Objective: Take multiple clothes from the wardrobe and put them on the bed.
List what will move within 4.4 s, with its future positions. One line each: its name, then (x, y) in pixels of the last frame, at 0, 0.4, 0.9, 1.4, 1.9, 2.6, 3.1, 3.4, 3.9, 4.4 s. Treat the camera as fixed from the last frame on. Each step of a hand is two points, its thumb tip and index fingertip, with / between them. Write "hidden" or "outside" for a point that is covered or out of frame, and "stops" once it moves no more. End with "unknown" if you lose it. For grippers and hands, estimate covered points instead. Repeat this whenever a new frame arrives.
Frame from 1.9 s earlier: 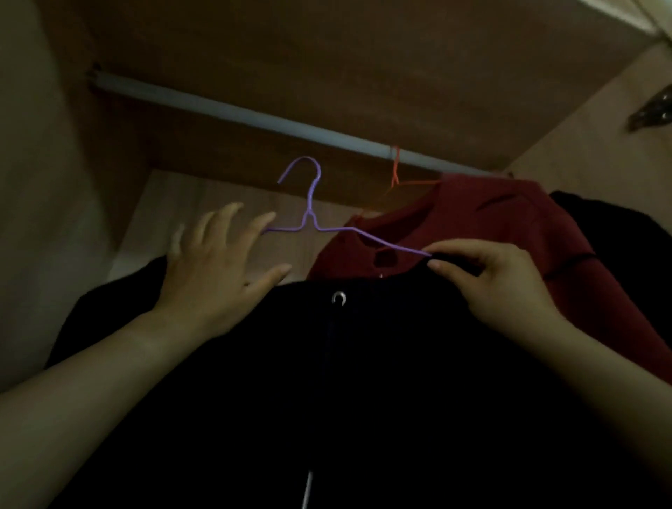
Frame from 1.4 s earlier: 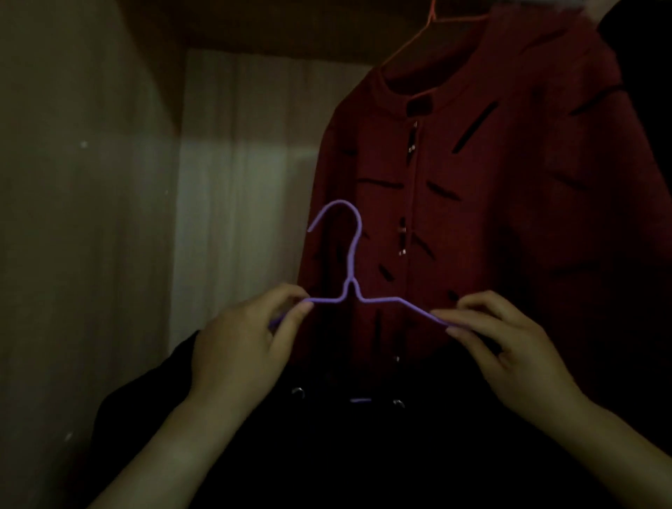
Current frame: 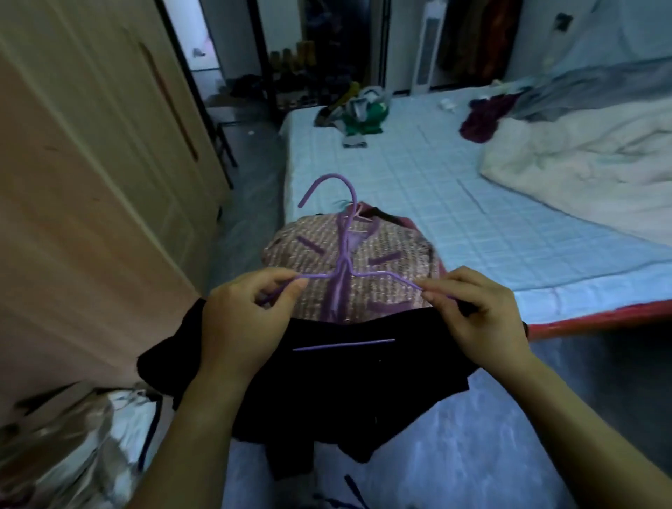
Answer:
black drawstring pants on purple hanger: (336, 394) (424, 276) (373, 177) (384, 213) (329, 259) stops
left hand: (302, 279)/(301, 278) (367, 197)/(368, 200) (344, 128)/(341, 136) (354, 188)/(341, 196) (336, 235)/(311, 253) (15, 443)/outside unknown
right hand: (429, 290)/(417, 279) (473, 208)/(463, 200) (408, 136)/(402, 131) (383, 187)/(382, 183) (346, 223)/(342, 227) (54, 395)/(63, 380) outside unknown

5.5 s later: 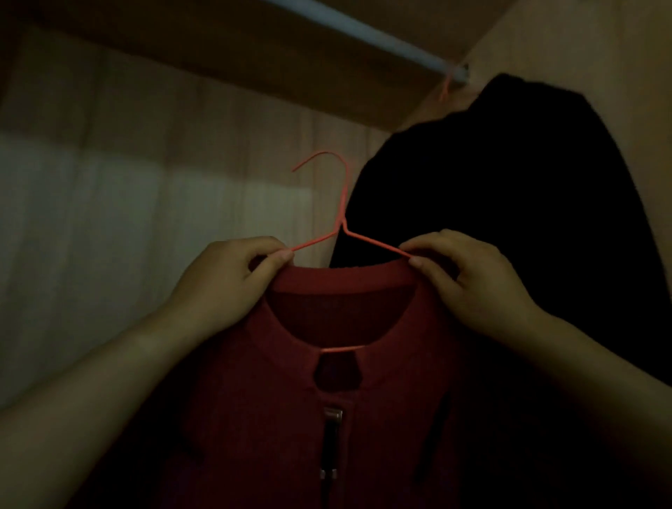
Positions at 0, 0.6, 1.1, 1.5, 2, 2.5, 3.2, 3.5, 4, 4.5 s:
red patterned cardigan on orange hanger: (331, 430) outside hidden hidden hidden hidden hidden hidden hidden hidden
left hand: (289, 247)/(296, 264) outside unknown
right hand: (411, 258)/(399, 246) outside unknown

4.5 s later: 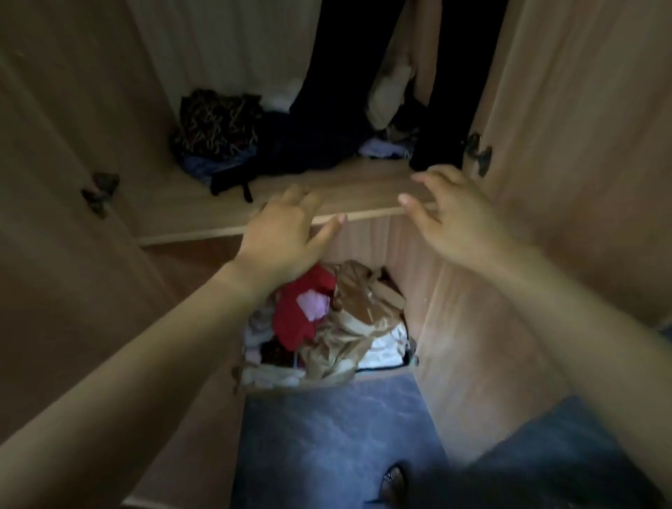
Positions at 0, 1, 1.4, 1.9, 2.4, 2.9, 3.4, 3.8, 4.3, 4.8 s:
plain black pants on orange hanger: (352, 63) (352, 63) outside outside outside outside (399, 75) (427, 164) (516, 347) outside
left hand: (341, 215)/(327, 189) outside outside outside outside outside outside outside (468, 128)/(480, 122) outside
right hand: (404, 195)/(416, 172) outside outside outside outside outside outside (479, 40)/(475, 30) (640, 298)/(638, 283) unknown

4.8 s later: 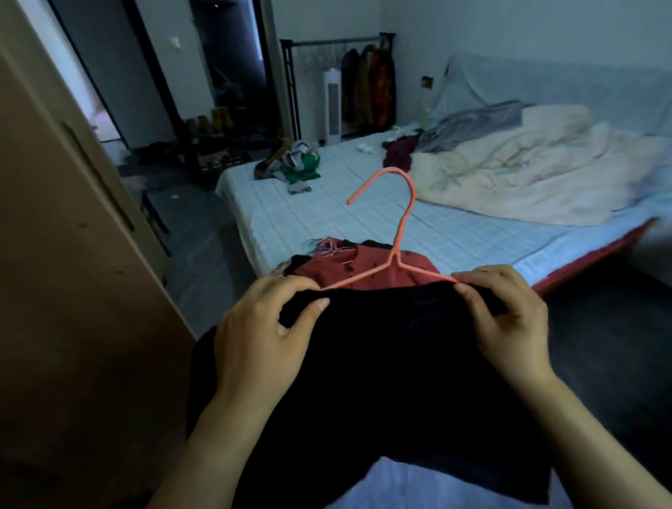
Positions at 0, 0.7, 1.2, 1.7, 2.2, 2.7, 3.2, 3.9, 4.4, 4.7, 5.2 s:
plain black pants on orange hanger: (378, 399) (360, 294) (353, 298) (360, 321) (354, 313) (375, 305) (491, 312) (626, 219) (610, 134) (578, 153) (552, 191)
left hand: (326, 297)/(321, 288) (327, 212)/(324, 211) (320, 229)/(318, 222) (315, 255)/(305, 252) (318, 240)/(309, 247) (361, 228)/(352, 232) (497, 238)/(488, 232) (630, 141)/(617, 140) (607, 70)/(596, 71) (570, 94)/(564, 92) (532, 135)/(520, 132)
right hand: (458, 284)/(453, 278) (392, 205)/(388, 202) (371, 219)/(369, 217) (371, 248)/(374, 245) (374, 236)/(374, 235) (434, 248)/(431, 239) (603, 264)/(603, 255) outside outside (632, 93)/(628, 90) (574, 131)/(574, 132)

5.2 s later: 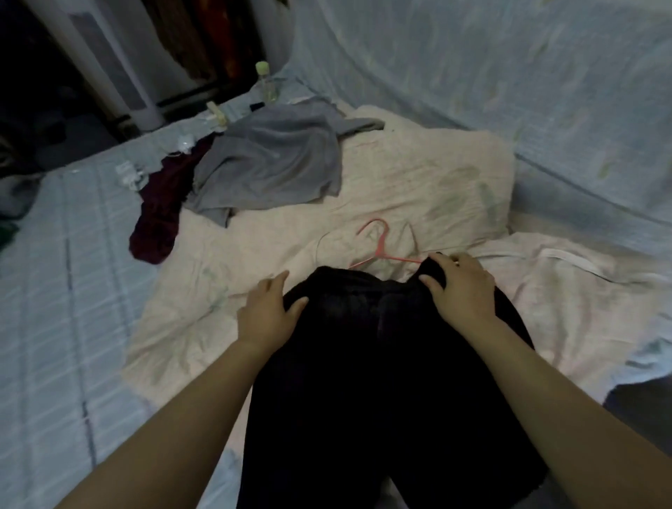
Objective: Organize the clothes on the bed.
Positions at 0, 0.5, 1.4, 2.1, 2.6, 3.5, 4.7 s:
plain black pants on orange hanger: (383, 399) (404, 313) stops
left hand: (305, 296)/(285, 272) outside/(210, 492) unknown
right hand: (425, 275)/(434, 263) (272, 469)/(276, 416) unknown

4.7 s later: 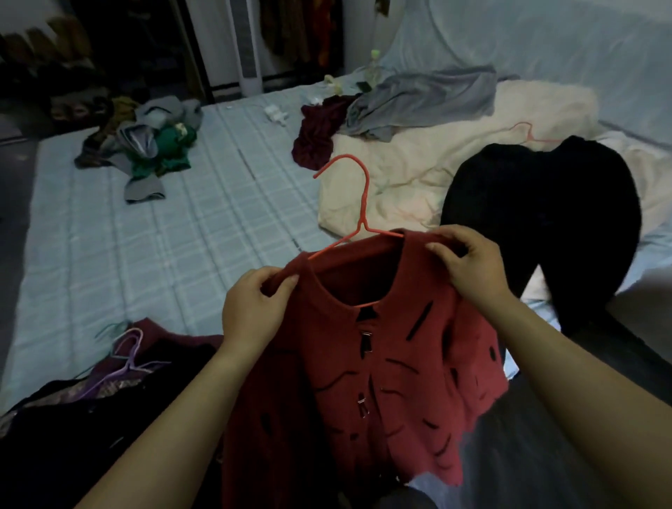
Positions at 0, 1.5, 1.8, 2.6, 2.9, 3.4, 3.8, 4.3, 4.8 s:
black drawstring pants on purple hanger: (89, 441) (150, 508) outside outside outside outside outside outside (571, 198)
red patterned cardigan on orange hanger: (368, 388) (356, 351) stops
left hand: (293, 272)/(290, 274) (70, 421)/(66, 409) (74, 409)/(76, 395) outside outside outside outside outside (519, 145)/(510, 141)
right hand: (429, 245)/(426, 235) (172, 370)/(180, 350) (159, 379)/(171, 361) (174, 490)/(166, 484) outside outside outside outside (586, 155)/(587, 143)

